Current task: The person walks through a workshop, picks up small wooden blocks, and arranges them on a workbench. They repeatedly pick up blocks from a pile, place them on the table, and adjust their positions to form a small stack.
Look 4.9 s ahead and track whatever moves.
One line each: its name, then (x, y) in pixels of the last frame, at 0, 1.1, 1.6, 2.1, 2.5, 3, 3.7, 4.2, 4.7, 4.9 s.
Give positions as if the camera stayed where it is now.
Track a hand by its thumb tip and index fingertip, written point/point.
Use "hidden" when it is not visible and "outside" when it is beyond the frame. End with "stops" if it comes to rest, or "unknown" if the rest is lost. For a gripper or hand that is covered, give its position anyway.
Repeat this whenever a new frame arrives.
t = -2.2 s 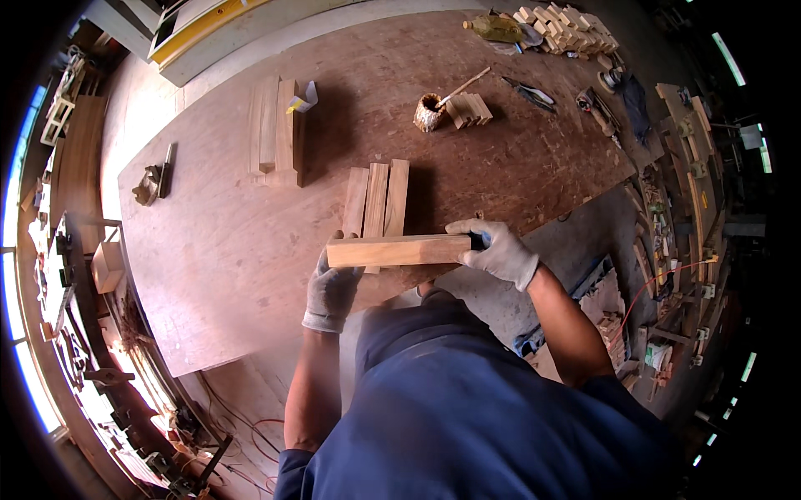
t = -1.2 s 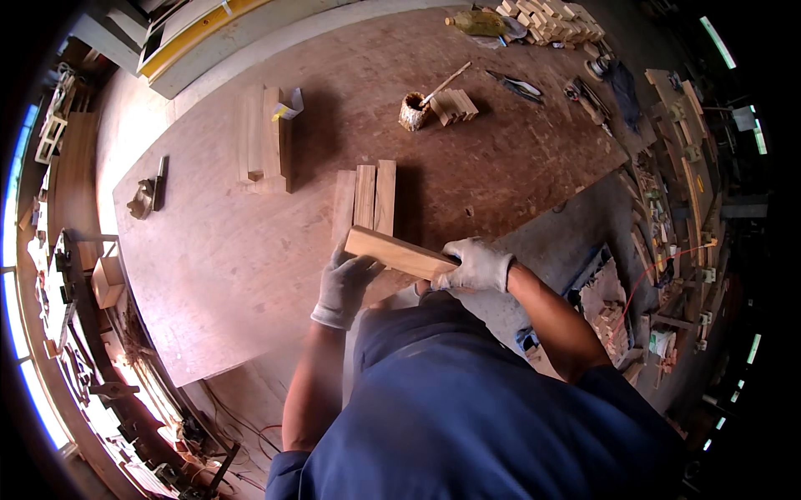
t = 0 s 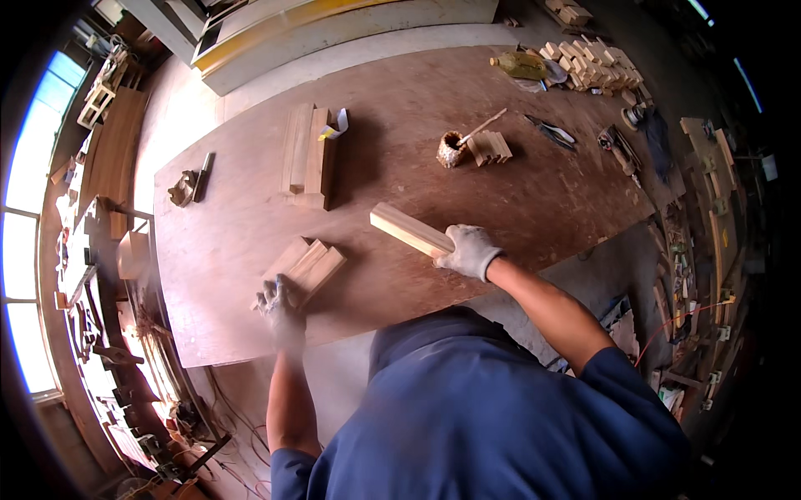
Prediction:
wooden block: (418, 234) (374, 216) stops
wooden block: (317, 278) (324, 284) (327, 264) (347, 243) stops
wooden block: (302, 269) (285, 269) stops
left hand: (291, 312)/(279, 277) (291, 305)/(295, 318) (299, 304)/(295, 293) (309, 284)/(305, 266) (321, 278)/(307, 260) (306, 279)/(313, 265) (306, 279)/(311, 259) (322, 283)/(310, 255) (324, 284)/(316, 254) (322, 277)/(317, 253)
right hand: (439, 262)/(452, 242) (362, 266)/(359, 255) (382, 238)/(382, 232) (415, 222)/(408, 208) (426, 224)/(418, 209) (428, 237)/(419, 211) (422, 240)/(415, 210) (428, 238)/(414, 213) (434, 238)/(424, 216) (432, 246)/(425, 222)

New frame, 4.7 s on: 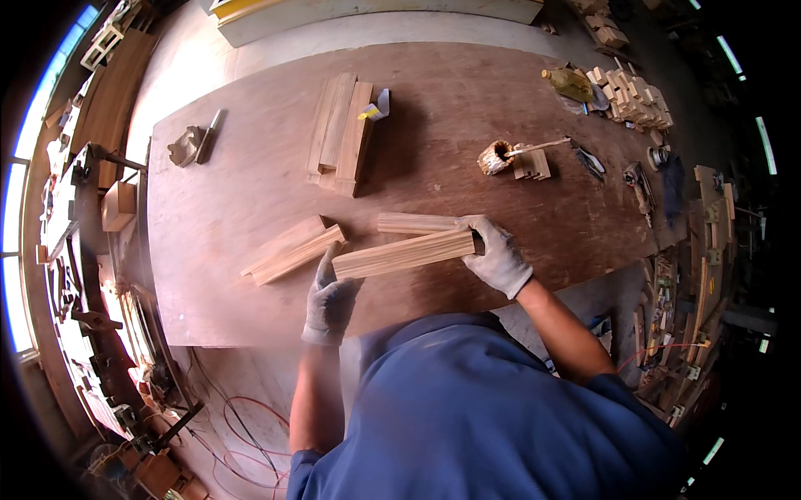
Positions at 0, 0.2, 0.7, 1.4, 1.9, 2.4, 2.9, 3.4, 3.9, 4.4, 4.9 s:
wooden block: (424, 224) (424, 224) (424, 224) (424, 224) (430, 198) stops
wooden block: (403, 254) (402, 254) (432, 262) (430, 235) (428, 217) stops
wooden block: (298, 256) (298, 256) (298, 256) (298, 256) (298, 256) (298, 256) (319, 252) (321, 256) (386, 261) (407, 254) (409, 260)
left hand: (346, 282)/(337, 245) (346, 275)/(339, 244) (381, 249)/(379, 258) (382, 250)/(370, 231) (387, 235)/(370, 212) (337, 272)/(325, 266) (294, 289)/(264, 282) (305, 291)/(286, 277) (351, 300)/(334, 274) (349, 270)/(356, 260) (333, 259)/(359, 256)
right hand: (470, 251)/(466, 227) (466, 258)/(464, 232) (478, 250)/(473, 259) (471, 248)/(478, 229) (468, 231)/(471, 213) (482, 256)/(491, 238) (487, 255)/(493, 240) (484, 255)/(489, 241) (436, 253)/(435, 212) (470, 225)/(461, 230) (471, 220)/(475, 253)

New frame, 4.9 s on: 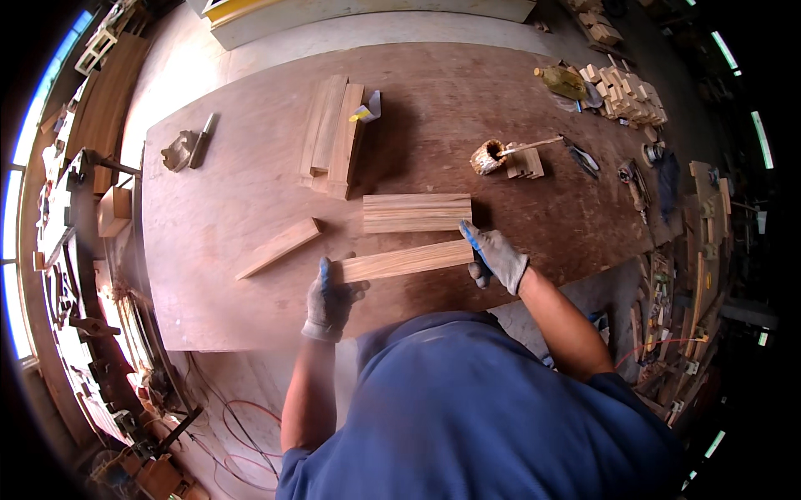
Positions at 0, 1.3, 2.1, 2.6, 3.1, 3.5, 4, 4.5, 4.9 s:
wooden block: (403, 261) (419, 240) (423, 235) stops
wooden block: (279, 247) (279, 247) (279, 247) (279, 247) (310, 241) (373, 257) (397, 254) (398, 249) (402, 255)
left hand: (328, 261)/(354, 258) (372, 258)/(353, 230) (383, 253)/(361, 227) (352, 246)/(331, 220) (295, 265)/(292, 251) (351, 269)/(342, 246) (336, 256)/(336, 245) (349, 266)/(334, 235) (356, 279)/(346, 244)
right hand: (464, 221)/(469, 253) (463, 259)/(475, 236) (460, 250)/(462, 232) (471, 253)/(478, 236) (438, 271)/(442, 261) (423, 244)/(416, 253) (448, 248)/(440, 239) (455, 261)/(450, 231) (453, 266)/(449, 222)

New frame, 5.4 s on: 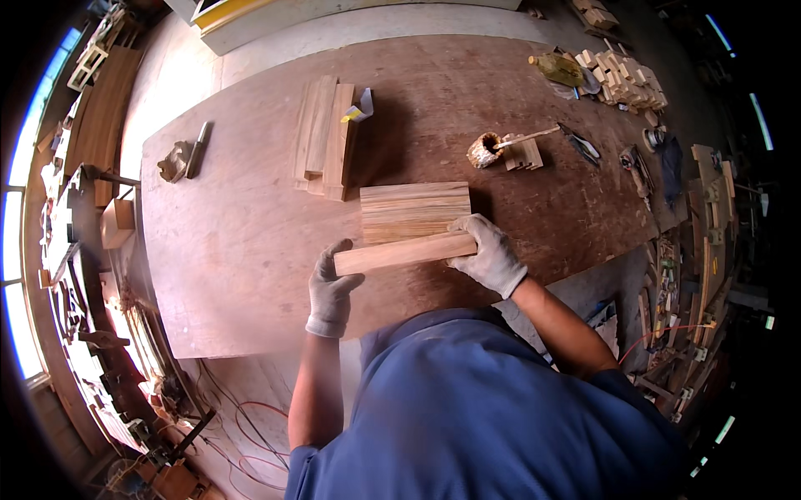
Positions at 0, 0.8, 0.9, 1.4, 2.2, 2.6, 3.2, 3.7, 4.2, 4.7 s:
left hand: (360, 275)/(345, 242) (340, 263)/(341, 245) (349, 270)/(342, 246) (350, 279)/(342, 246) (358, 268)/(345, 235) (367, 260)/(358, 237) (338, 254)/(348, 244) (340, 260)/(351, 269) (362, 252)/(367, 250) (363, 256)/(361, 244)
right hand: (455, 263)/(454, 225) (462, 233)/(455, 224) (458, 247)/(455, 221) (459, 257)/(452, 225) (458, 257)/(456, 231) (463, 262)/(461, 238) (455, 253)/(458, 244) (470, 231)/(463, 252) (471, 244)/(471, 242) (468, 254)/(472, 234)

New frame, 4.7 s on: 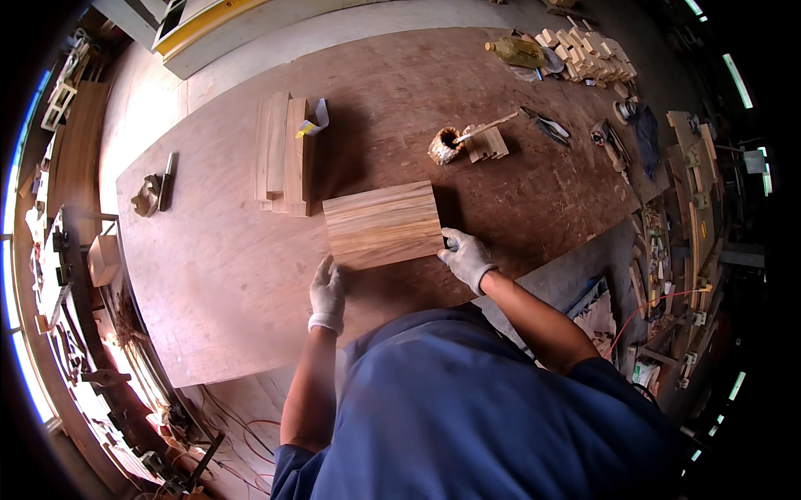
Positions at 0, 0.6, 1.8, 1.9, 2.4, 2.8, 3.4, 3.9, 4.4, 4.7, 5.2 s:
wooden block: (387, 252) (386, 252) (388, 231) (383, 236) (389, 248) (393, 258) stops
left hand: (336, 267)/(334, 256) (337, 269)/(337, 259) (352, 222)/(329, 209) (345, 229)/(330, 216) (389, 260)/(372, 220) (389, 273)/(391, 229) (375, 258)/(378, 215) (385, 261)/(388, 217) (380, 257)/(381, 214) (390, 263)/(393, 223) (389, 264)/(389, 226)
right hand: (441, 253)/(444, 232) (437, 254)/(437, 231) (412, 221)/(430, 191) (403, 222)/(421, 194) (432, 249)/(448, 250) outside outside outside outside (459, 377)/(465, 375) (431, 385)/(430, 390)

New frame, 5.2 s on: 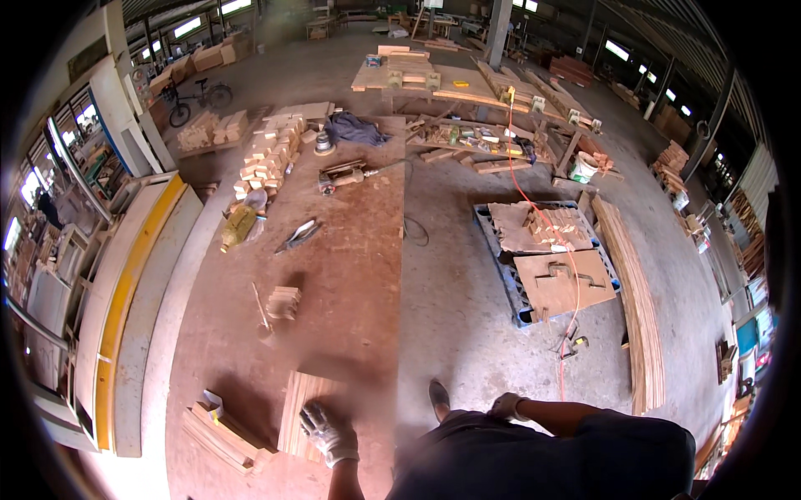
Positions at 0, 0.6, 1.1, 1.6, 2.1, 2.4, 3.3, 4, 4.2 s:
bunch of wooden blocks with a tag: (220, 436) (220, 436) (220, 436) (220, 436) (212, 434) (211, 433) (218, 478) (226, 467) (226, 467)
left hand: (345, 418)/(314, 404) (345, 418)/(315, 402) (357, 437)/(324, 431) (276, 455)/(248, 468) (249, 432)/(220, 458) (247, 434)/(219, 456) (254, 483)/(227, 497) (265, 431)/(235, 424) (263, 422)/(247, 413)
right hand: (487, 416)/(495, 417) (475, 407)/(482, 407) (488, 383)/(492, 386) (466, 382)/(469, 384) (466, 383)/(474, 388) (453, 378)/(458, 380) (452, 382)/(457, 382) (447, 382)/(452, 382) (446, 379)/(451, 380)

